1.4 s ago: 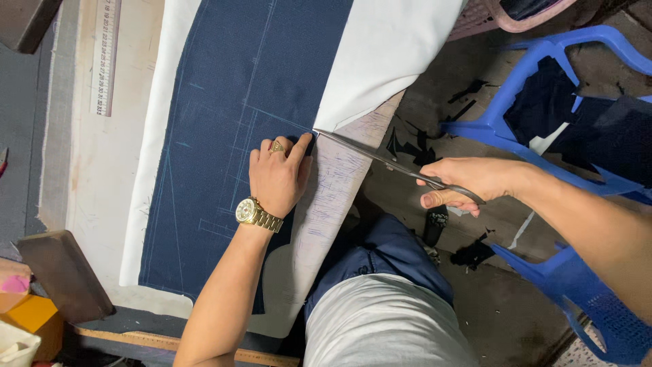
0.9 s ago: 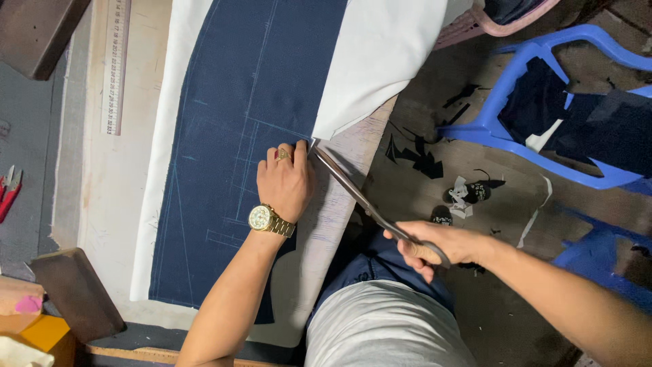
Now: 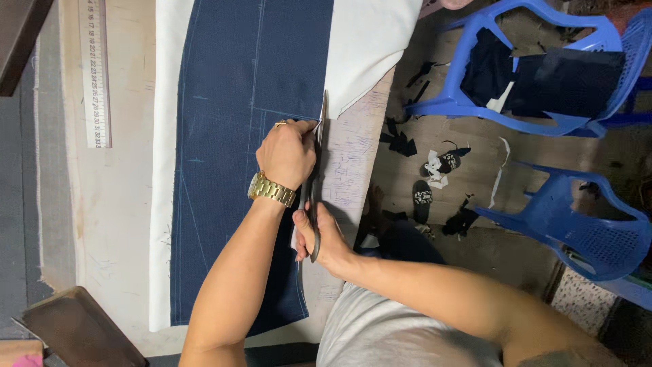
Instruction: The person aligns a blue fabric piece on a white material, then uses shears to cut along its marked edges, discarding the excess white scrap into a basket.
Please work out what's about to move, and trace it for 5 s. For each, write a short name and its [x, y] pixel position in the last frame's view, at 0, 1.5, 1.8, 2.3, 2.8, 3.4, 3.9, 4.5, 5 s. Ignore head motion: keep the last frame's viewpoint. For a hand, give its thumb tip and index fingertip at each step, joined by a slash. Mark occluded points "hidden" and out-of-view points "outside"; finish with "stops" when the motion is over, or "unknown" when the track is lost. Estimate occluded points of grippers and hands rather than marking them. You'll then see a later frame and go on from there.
large metal tailor shears: [318, 173] [321, 153] [322, 145] [320, 146] [320, 139] [319, 135] [319, 125] stops
left hand: [309, 137]/[316, 128] [308, 136]/[315, 129] [278, 108]/[282, 91] [268, 97]/[262, 74] stops
right hand: [298, 208]/[296, 218] [299, 185]/[299, 197] [300, 175]/[301, 192] [304, 172]/[305, 192] [304, 164]/[304, 186] [300, 158]/[301, 181] [300, 148]/[303, 173] [303, 147]/[309, 171] [303, 142]/[308, 167]

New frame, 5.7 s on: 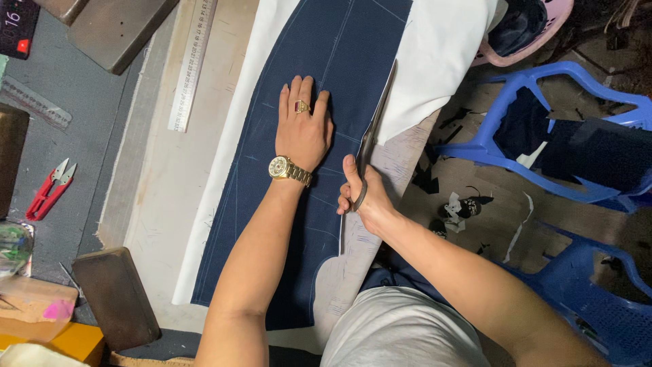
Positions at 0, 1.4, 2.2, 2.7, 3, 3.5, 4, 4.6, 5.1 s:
large metal tailor shears: [371, 135] [381, 113] [389, 92] [394, 80] [393, 81] [403, 79] [394, 76] [435, 79] [491, 28]
left hand: [326, 115]/[326, 92] [323, 113]/[325, 93] [323, 113]/[325, 92] [324, 114]/[326, 92] [323, 113]/[325, 92] [323, 114]/[325, 92] [323, 113]/[326, 91] [325, 111]/[330, 89] [410, 82]/[406, 63]
right hand: [347, 152]/[345, 175] [354, 129]/[350, 153] [364, 103]/[357, 127] [373, 87]/[361, 115] [373, 91]/[364, 117] [386, 92]/[374, 123] [375, 89]/[361, 115] [447, 96]/[427, 124] [522, 32]/[526, 65]

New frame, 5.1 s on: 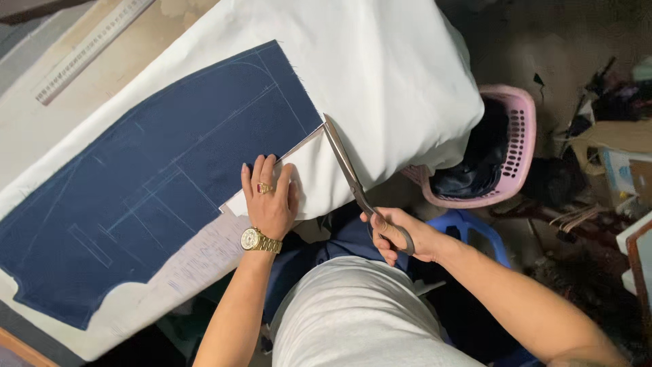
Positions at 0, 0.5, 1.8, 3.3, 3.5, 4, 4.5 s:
large metal tailor shears: [357, 188] [365, 175] [365, 169] [361, 79] [358, 82] [341, 64] [329, 72]
large white fabric piece: [382, 92] [382, 92] [382, 92] [392, 65] [386, 59] [383, 51] [377, 54]
left hand: [289, 182]/[289, 166] [292, 178]/[289, 161] [294, 179]/[290, 162] [325, 146]/[333, 120] [328, 143]/[326, 117] [306, 129]/[301, 132] [312, 126]/[302, 132]
right hand: [369, 209]/[368, 235] [372, 207]/[373, 214] [372, 203]/[374, 206] [356, 136]/[369, 120] [356, 134]/[370, 115] [343, 124]/[354, 104] [336, 128]/[342, 110]

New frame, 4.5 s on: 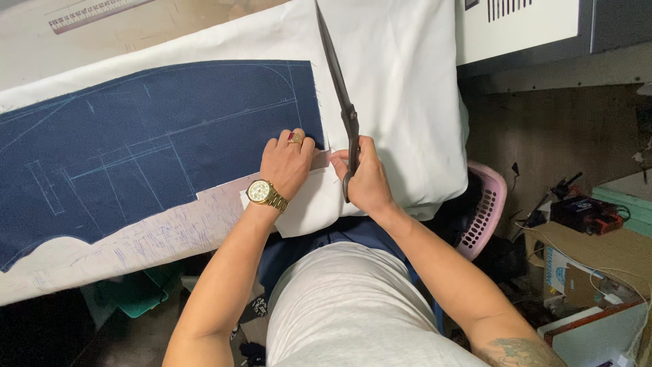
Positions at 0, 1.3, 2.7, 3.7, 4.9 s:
large metal tailor shears: [348, 109] [350, 99] [344, 95] [360, 221] [338, 173]
left hand: [315, 148]/[304, 151] [318, 146]/[305, 150] [317, 147]/[306, 148] [302, 149]/[309, 145] [315, 147]/[322, 140]
right hand: [337, 160]/[348, 146] [335, 149]/[346, 136] [330, 149]/[345, 134] [369, 240]/[371, 278] [331, 206]/[333, 212]

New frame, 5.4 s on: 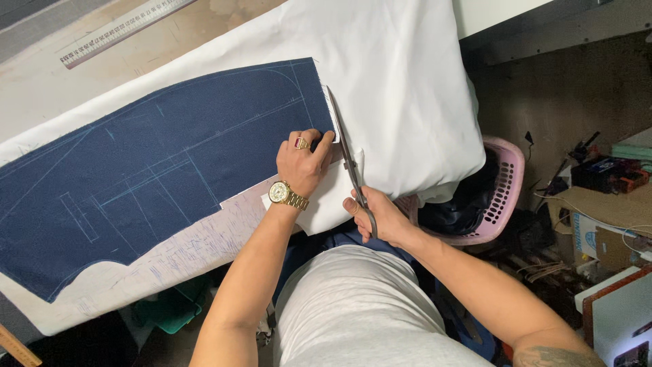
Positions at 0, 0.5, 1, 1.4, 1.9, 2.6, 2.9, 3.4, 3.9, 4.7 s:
large metal tailor shears: [349, 163] [351, 150] [344, 134] [339, 117] [333, 102] [329, 73] [450, 72] [478, 117] [602, 307] [522, 266]
large white fabric piece: [401, 102] [401, 102] [401, 102] [401, 102] [401, 102] [401, 102] [404, 125] [440, 136] [543, 193] [469, 187]
left hand: [327, 144]/[332, 134] [324, 143]/[329, 134] [322, 141]/[330, 134] [321, 142]/[327, 135] [322, 142]/[327, 134] [322, 142]/[326, 136] [323, 143]/[326, 129] [391, 202]/[415, 161] [570, 171]/[578, 171] [439, 187]/[448, 172]
right hand: [345, 198]/[349, 202] [349, 184]/[352, 196] [336, 170]/[345, 176] [331, 153]/[340, 166] [327, 135]/[337, 154] [326, 98]/[335, 125] [413, 124]/[450, 102] [439, 163]/[461, 149] [540, 298]/[560, 304] [491, 274]/[491, 279]

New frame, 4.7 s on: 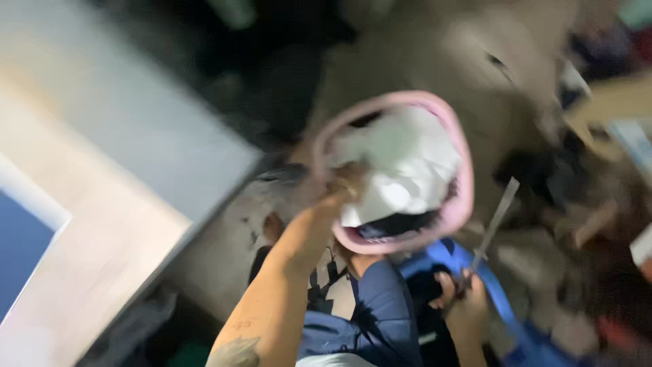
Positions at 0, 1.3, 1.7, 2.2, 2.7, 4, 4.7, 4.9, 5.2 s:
large metal tailor shears: [482, 248] [9, 103] [8, 113] [21, 115] [23, 117] outside outside outside outside
large white fabric piece: [399, 163] [326, 173] stops
left hand: [360, 179]/[367, 157] outside outside outside outside outside outside outside outside
right hand: [441, 276]/[449, 280] outside/[61, 95] [4, 128]/[55, 100] [18, 130]/[63, 100] [25, 130]/[62, 102] outside/[24, 126] outside/[8, 142] outside/[6, 142] outside

